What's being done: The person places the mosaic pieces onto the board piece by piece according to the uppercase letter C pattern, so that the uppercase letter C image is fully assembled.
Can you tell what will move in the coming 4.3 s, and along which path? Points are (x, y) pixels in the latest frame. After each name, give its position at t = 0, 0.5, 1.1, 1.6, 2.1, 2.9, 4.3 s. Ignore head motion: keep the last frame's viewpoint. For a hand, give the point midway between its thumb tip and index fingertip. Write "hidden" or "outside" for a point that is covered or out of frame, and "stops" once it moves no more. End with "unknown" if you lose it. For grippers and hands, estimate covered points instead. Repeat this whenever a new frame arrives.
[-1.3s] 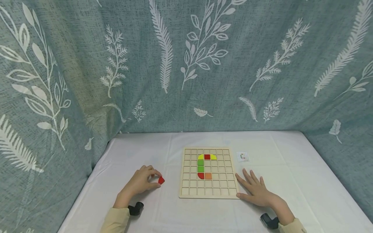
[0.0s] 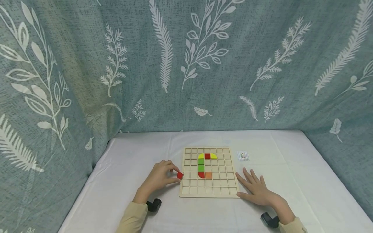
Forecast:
red quarter-circle mosaic piece: (180, 175) (188, 172) (197, 172) (204, 174) (210, 175) (212, 177) (216, 175)
left hand: (173, 175) (181, 172) (189, 172) (196, 173) (202, 174) (202, 175) (207, 174)

